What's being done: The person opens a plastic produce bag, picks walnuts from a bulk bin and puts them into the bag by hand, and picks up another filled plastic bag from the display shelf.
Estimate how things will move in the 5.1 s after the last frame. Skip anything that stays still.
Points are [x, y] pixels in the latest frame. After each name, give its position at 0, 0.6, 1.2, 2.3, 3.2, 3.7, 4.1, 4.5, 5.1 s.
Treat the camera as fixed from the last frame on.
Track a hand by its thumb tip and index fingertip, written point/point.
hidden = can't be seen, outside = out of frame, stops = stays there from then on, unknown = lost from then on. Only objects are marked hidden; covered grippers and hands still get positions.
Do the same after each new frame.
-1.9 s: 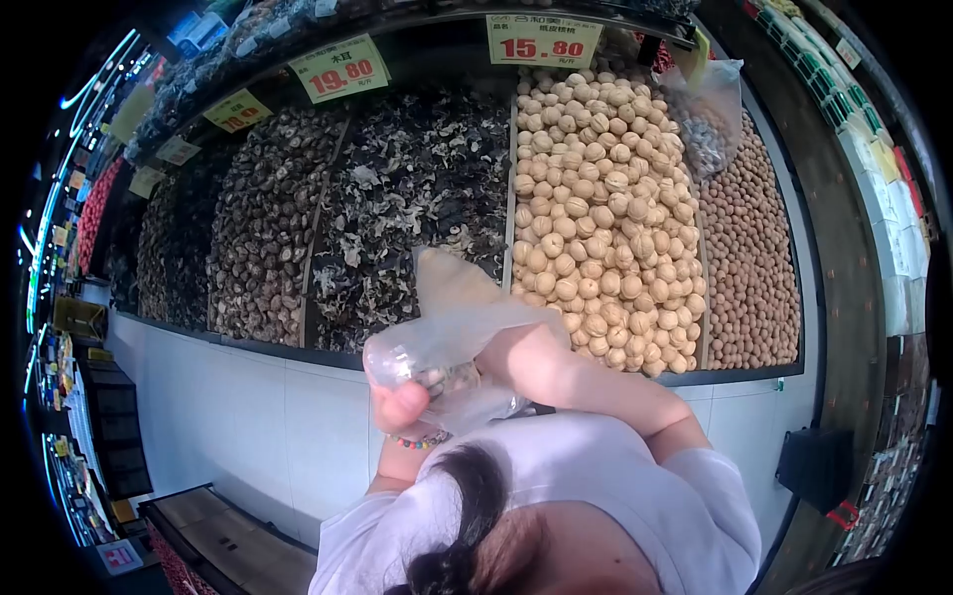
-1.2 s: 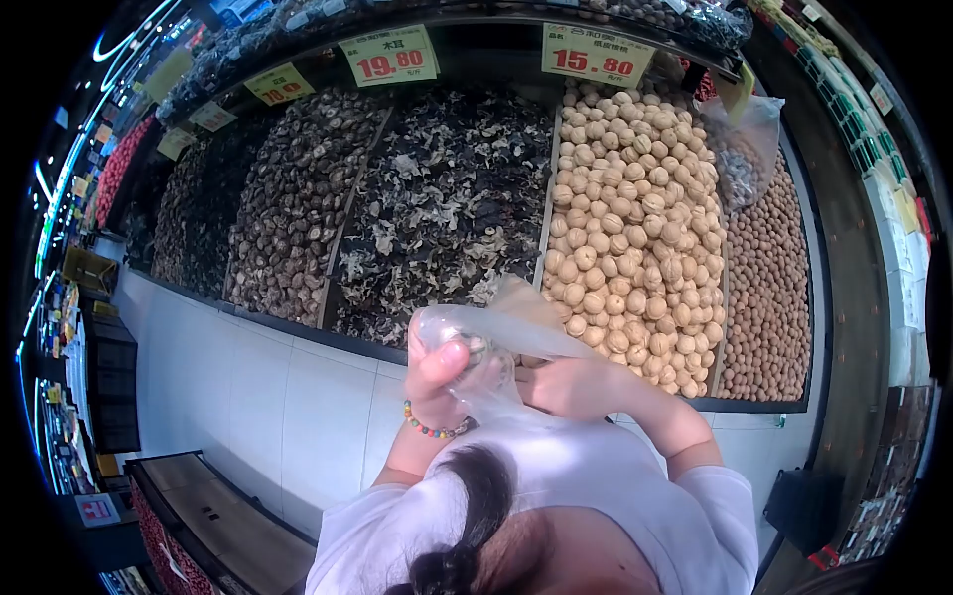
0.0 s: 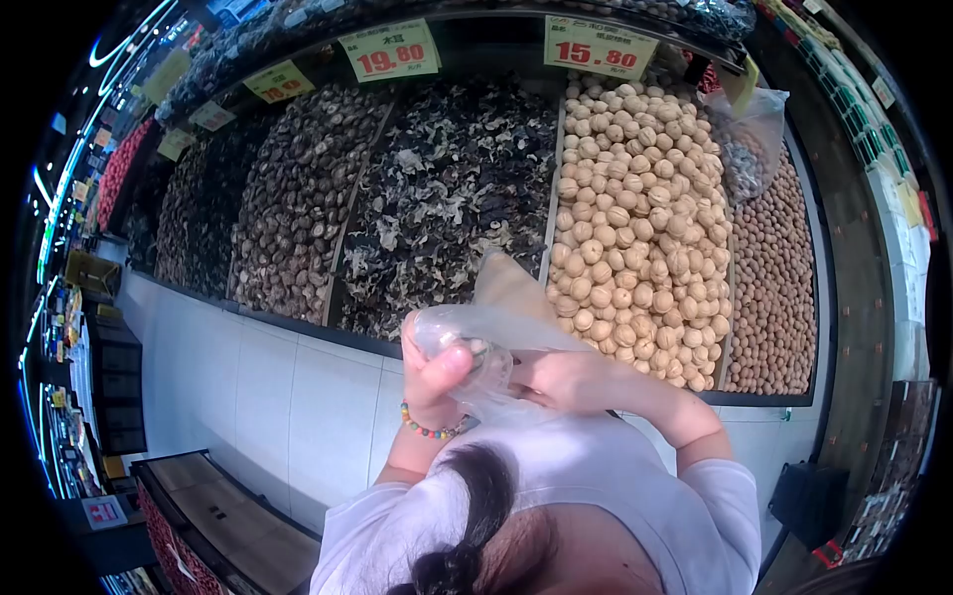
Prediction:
clear plastic bag of walnuts: [494, 335] [508, 336] [503, 343] [551, 353] [549, 322] [519, 329] [561, 312] [547, 325] [595, 302]
handful of walnuts: hidden hidden hidden hidden hidden hidden hidden [593, 344] [691, 233]
left hand: [454, 349]/[473, 343] [475, 352]/[493, 345] [453, 359]/[467, 344] [472, 332]/[490, 321] [505, 379]/[477, 330] [484, 348]/[489, 334] [526, 366]/[499, 325] [479, 300]/[487, 294] [579, 295]/[570, 318]
right hand: [532, 399]/[494, 387] [531, 396]/[509, 380] [512, 398]/[521, 401] [540, 375]/[532, 371] [510, 389]/[491, 371] [516, 376]/[491, 349] [500, 378]/[481, 353] [595, 361]/[578, 327] [718, 216]/[703, 205]

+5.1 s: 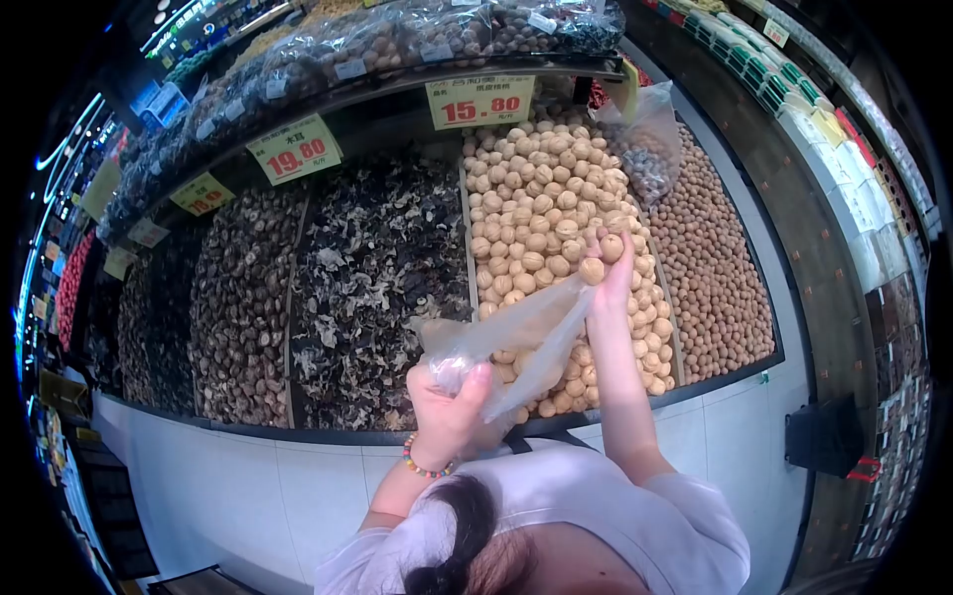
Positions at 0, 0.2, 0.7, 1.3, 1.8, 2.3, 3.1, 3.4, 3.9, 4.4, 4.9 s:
clear plastic bag of walnuts: [499, 364] [510, 358] [515, 352] [390, 416] [332, 488] [322, 534] [458, 538] [574, 485] [644, 461] [669, 444] [663, 454]
handful of walnuts: [600, 257] [637, 211] hidden hidden hidden hidden hidden hidden hidden hidden hidden
handful of walnuts: hidden hidden hidden hidden hidden hidden hidden [674, 368] [640, 272] [621, 243] hidden
left hand: [481, 363]/[481, 384] [501, 358]/[506, 377] [477, 336]/[488, 351] [397, 435]/[403, 412] [340, 492]/[353, 508] [307, 529]/[324, 546] [405, 536]/[426, 537] [457, 521]/[478, 518] [580, 520]/[596, 521] [609, 505]/[623, 508] [604, 502]/[616, 501]
right hand: [622, 232]/[605, 227] [632, 215]/[651, 201] [610, 238]/[613, 218] [446, 389]/[432, 388] [344, 485]/[333, 459] [347, 526]/[344, 498] [465, 523]/[448, 496] [660, 382]/[665, 357] [636, 273]/[642, 254] [617, 246]/[620, 228] [610, 283]/[610, 249]

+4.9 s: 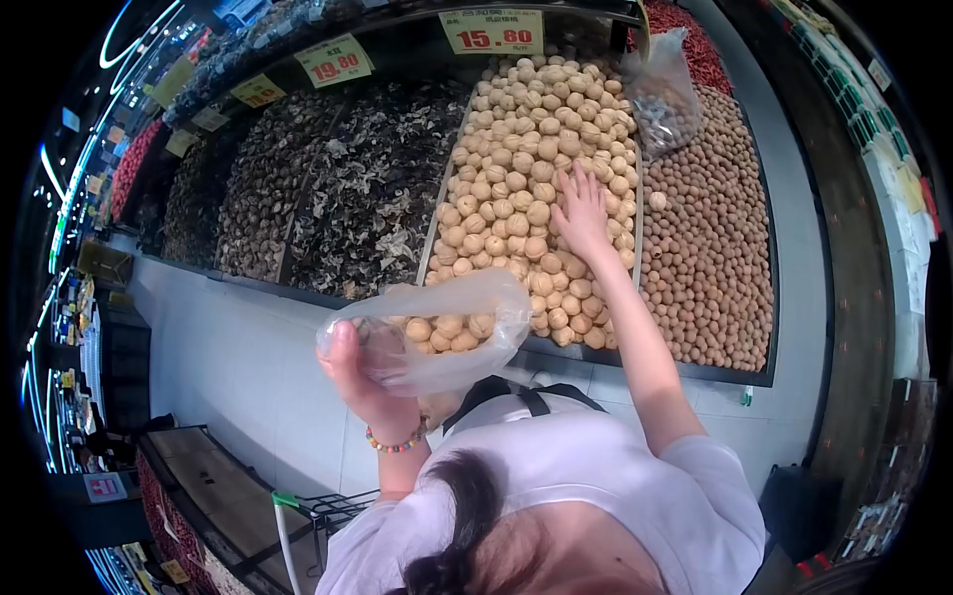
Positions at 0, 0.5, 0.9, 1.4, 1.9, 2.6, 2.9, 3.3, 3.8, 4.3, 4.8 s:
clear plastic bag of walnuts: [436, 336] [441, 323] [432, 334] [385, 334] [319, 355] [304, 339] [305, 339] [379, 340] [477, 361] [479, 357] [485, 350]
handful of walnuts: hidden hidden hidden hidden hidden hidden hidden [442, 345] [606, 222] [599, 218] hidden
single walnut: [657, 199] [653, 197] [622, 188] hidden hidden hidden hidden hidden hidden hidden hidden
left hand: [333, 328]/[355, 344] [333, 334]/[346, 338] [322, 337]/[339, 339] [294, 354]/[309, 353] [298, 376]/[310, 385] [285, 349]/[280, 366] [284, 351]/[287, 361] [306, 348]/[328, 341] [353, 397]/[377, 405] [364, 391]/[380, 388] [376, 370]/[389, 362]
right hand: [557, 206]/[564, 172] [650, 207]/[646, 191] [617, 199]/[632, 180] [605, 197]/[603, 174] [391, 376]/[384, 359] [371, 393]/[369, 371] [345, 383]/[347, 363] [439, 364]/[425, 333] [600, 236]/[605, 212] [590, 222]/[587, 202] [649, 186]/[647, 164]

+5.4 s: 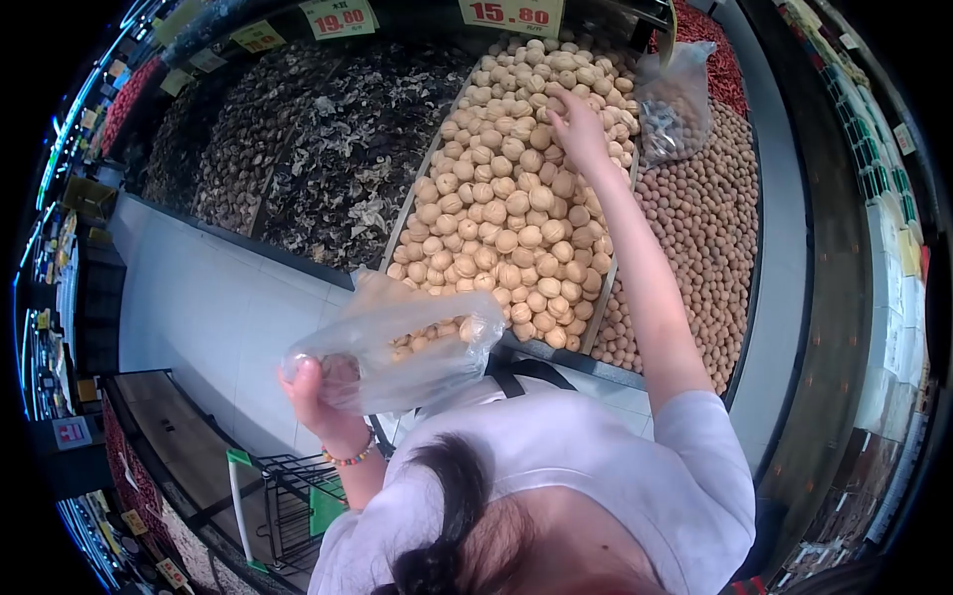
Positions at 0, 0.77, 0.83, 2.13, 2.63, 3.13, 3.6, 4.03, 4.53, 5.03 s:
clear plastic bag of walnuts: [405, 345] [367, 379] [362, 390] [265, 354] [280, 340] [288, 330] [325, 320] [366, 326] [373, 320] [370, 316]
handful of walnuts: hidden hidden hidden hidden [425, 282] [601, 196] [609, 153] hidden hidden hidden
single walnut: hidden hidden hidden hidden hidden hidden hidden hidden [636, 221] [610, 155]
left hand: [303, 367]/[313, 351] [308, 423]/[318, 393] [303, 432]/[314, 398] [247, 344]/[253, 351] [240, 328]/[244, 334] [228, 326]/[232, 344] [242, 330]/[249, 353] [268, 335]/[277, 361] [279, 322]/[287, 350] [275, 322]/[281, 348]
right hand: [555, 120]/[553, 101] [389, 372]/[386, 369] [388, 384]/[388, 381] [320, 388]/[319, 377] [411, 292]/[430, 254] [582, 188]/[605, 181] [594, 145]/[610, 146] [623, 139]/[642, 142] [636, 221]/[648, 212] [607, 163]/[623, 149]

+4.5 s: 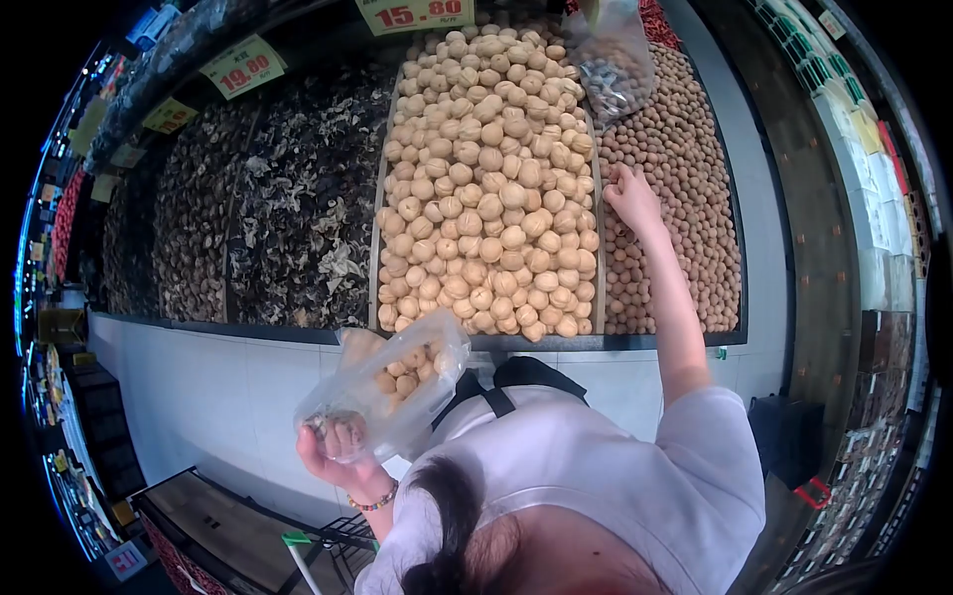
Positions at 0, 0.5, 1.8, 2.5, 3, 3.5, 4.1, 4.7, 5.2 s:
clear plastic bag of walnuts: [390, 384] [387, 381] [312, 426] [271, 427] [257, 426] [241, 441] [274, 447] [283, 448] [292, 443]
handful of walnuts: hidden hidden hidden hidden hidden hidden hidden [318, 444] [484, 143]
single walnut: [610, 189] [568, 130] hidden hidden hidden hidden hidden hidden hidden
single walnut: hidden hidden [361, 194] [339, 186] hidden hidden hidden hidden hidden
left hand: [297, 421]/[316, 445] [292, 422]/[309, 446] [264, 458]/[274, 466] [234, 454]/[244, 469] [225, 449]/[234, 460] [224, 457]/[234, 461] [260, 459]/[277, 449] [258, 462]/[272, 458] [257, 451]/[265, 456]
right hand: [611, 189]/[620, 176] [567, 140]/[578, 120] [417, 191]/[416, 168] [345, 195]/[337, 176] [407, 156]/[402, 136] [259, 400]/[254, 412] [346, 445]/[328, 428] [328, 458]/[312, 441] [484, 156]/[480, 130]

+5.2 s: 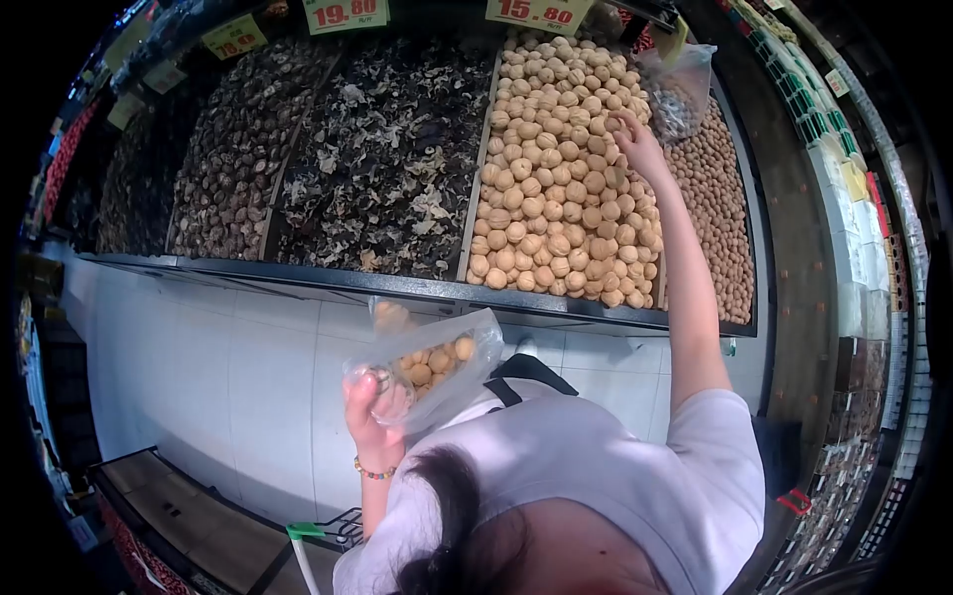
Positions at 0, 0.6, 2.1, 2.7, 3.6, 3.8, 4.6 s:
clear plastic bag of walnuts: [424, 364] [489, 337] [498, 340] [668, 395] [677, 387] [625, 407] [576, 385]
handful of walnuts: hidden hidden hidden hidden [710, 226] [663, 149] hidden
left hand: [365, 378]/[371, 387] [417, 364]/[427, 378] [488, 382]/[496, 377] [659, 419]/[650, 403] [633, 421]/[645, 419] [580, 418]/[583, 412] [527, 422]/[540, 420]
right hand: [616, 136]/[613, 117] [585, 92]/[581, 79] [478, 387]/[478, 384] [603, 425]/[590, 410] [709, 229]/[699, 216] [659, 150]/[656, 139] [639, 131]/[636, 122]

